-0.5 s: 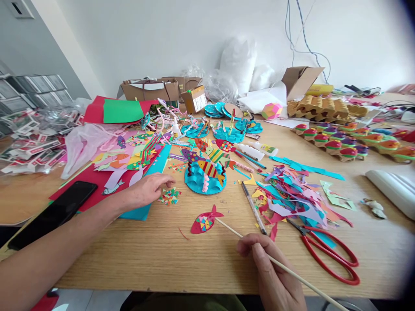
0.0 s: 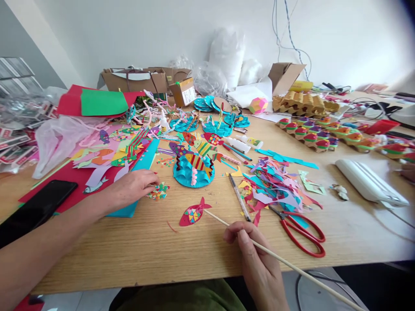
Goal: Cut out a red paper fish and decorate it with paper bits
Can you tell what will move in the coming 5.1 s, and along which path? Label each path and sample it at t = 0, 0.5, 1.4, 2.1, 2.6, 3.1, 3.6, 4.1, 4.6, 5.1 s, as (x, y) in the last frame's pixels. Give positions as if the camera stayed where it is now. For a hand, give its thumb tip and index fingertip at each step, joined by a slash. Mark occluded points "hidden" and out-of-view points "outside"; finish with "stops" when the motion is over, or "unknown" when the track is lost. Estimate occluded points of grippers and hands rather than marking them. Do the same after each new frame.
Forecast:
long wooden stick: (276, 257) (280, 258) (267, 252) (269, 253) (283, 262) (285, 258) (286, 259) (284, 258) (270, 246) (266, 231)
tiny blue paper triangle: hidden hidden hidden (157, 182) (182, 200) hidden hidden hidden hidden hidden
left hand: (156, 186)/(158, 189) (155, 181)/(155, 186) (156, 184)/(156, 188) (155, 180)/(155, 185) (180, 197)/(179, 202) (198, 204)/(196, 212) (197, 206)/(196, 213) (196, 205)/(195, 211) (181, 217)/(186, 223) (171, 217)/(186, 225)
right hand: (239, 230)/(227, 235) (241, 232)/(228, 236) (241, 232)/(229, 239) (240, 233)/(229, 239) (243, 232)/(232, 236) (247, 229)/(237, 236) (248, 230)/(237, 236) (245, 229)/(234, 236) (229, 223)/(222, 226) (228, 211)/(215, 211)

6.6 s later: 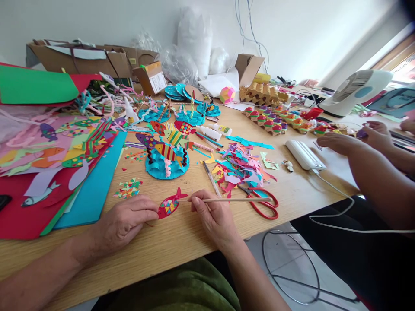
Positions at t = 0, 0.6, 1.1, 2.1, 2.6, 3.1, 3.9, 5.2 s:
long wooden stick: (226, 200) (226, 201) (226, 201) (226, 203) (227, 203) (228, 203) (253, 220) (242, 212)
left hand: (146, 214)/(160, 219) (147, 214)/(161, 219) (147, 213)/(161, 219) (146, 214)/(161, 219) (146, 214)/(161, 220) (146, 213)/(160, 221) (130, 195)/(142, 193) (126, 182)/(130, 185)
right hand: (195, 196)/(191, 209) (194, 197)/(191, 212) (193, 198)/(190, 211) (194, 199)/(190, 211) (194, 198)/(190, 212) (193, 199)/(189, 209) (219, 209)/(208, 213) (212, 208)/(202, 214)

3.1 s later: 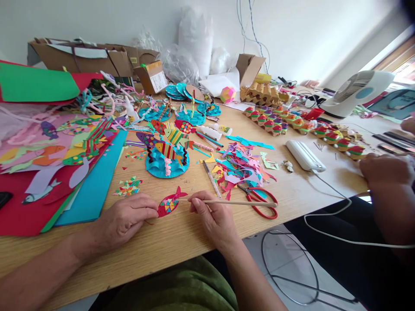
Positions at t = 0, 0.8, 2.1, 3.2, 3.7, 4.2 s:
long wooden stick: (227, 202) (252, 219) (241, 211) (242, 213) (240, 212) (243, 213)
left hand: (146, 212)/(160, 219) (130, 193)/(142, 192) (126, 181)/(130, 183) (124, 173)/(128, 176) (127, 176)/(131, 179) (122, 177)/(125, 182)
right hand: (193, 197)/(188, 208) (219, 208)/(208, 211) (211, 207)/(202, 213) (211, 207)/(201, 212) (211, 207)/(202, 217) (211, 208)/(201, 212)

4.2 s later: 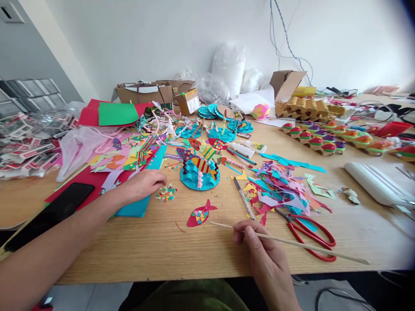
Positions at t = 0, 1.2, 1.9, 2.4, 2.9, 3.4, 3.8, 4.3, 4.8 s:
left hand: (162, 184)/(163, 188) (154, 191)/(155, 195) (154, 191)/(153, 196) (154, 193)/(154, 195) (154, 192)/(153, 197) (156, 192)/(156, 196) (155, 190)/(154, 194) (157, 187)/(154, 191) (157, 193)/(156, 195)

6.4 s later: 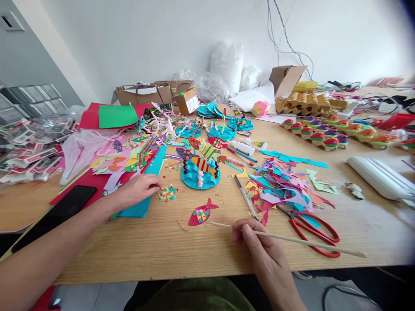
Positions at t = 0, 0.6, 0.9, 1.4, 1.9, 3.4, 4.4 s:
long wooden stick: (283, 238) (284, 238) (284, 239) (284, 239) (285, 239) (246, 247) (249, 254)
tiny colored paper bit: hidden hidden hidden hidden (160, 189) (198, 208) (210, 211)
left hand: (158, 187)/(159, 191) (159, 193)/(158, 196) (160, 192)/(159, 195) (160, 193)/(159, 196) (159, 187)/(158, 191) (198, 204)/(196, 211) (207, 208)/(212, 213)
right hand: (241, 225)/(230, 232) (242, 225)/(230, 233) (242, 225)/(232, 233) (241, 226)/(231, 233) (242, 227)/(232, 233) (212, 211)/(208, 218) (215, 213)/(210, 219)

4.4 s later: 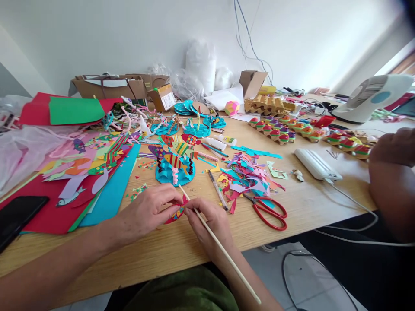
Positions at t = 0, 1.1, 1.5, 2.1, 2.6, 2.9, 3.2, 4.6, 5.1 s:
long wooden stick: (217, 240) (238, 238) (240, 232) (230, 232) (229, 216) (225, 214) (224, 214) (231, 218) (249, 227)
left hand: (180, 204)/(185, 208) (180, 201)/(179, 210) (180, 202)/(178, 209) (171, 209)/(169, 215) (164, 221)/(170, 223) (163, 220)/(169, 224) (164, 221)/(169, 224) (163, 220)/(168, 226) (139, 189)/(140, 191)
right hand: (187, 207)/(183, 214) (205, 210)/(200, 216) (204, 210)/(203, 224) (199, 214)/(191, 215) (196, 205)/(192, 217) (194, 205)/(188, 214) (193, 204)/(188, 216) (198, 205)/(192, 216) (212, 211)/(202, 219)

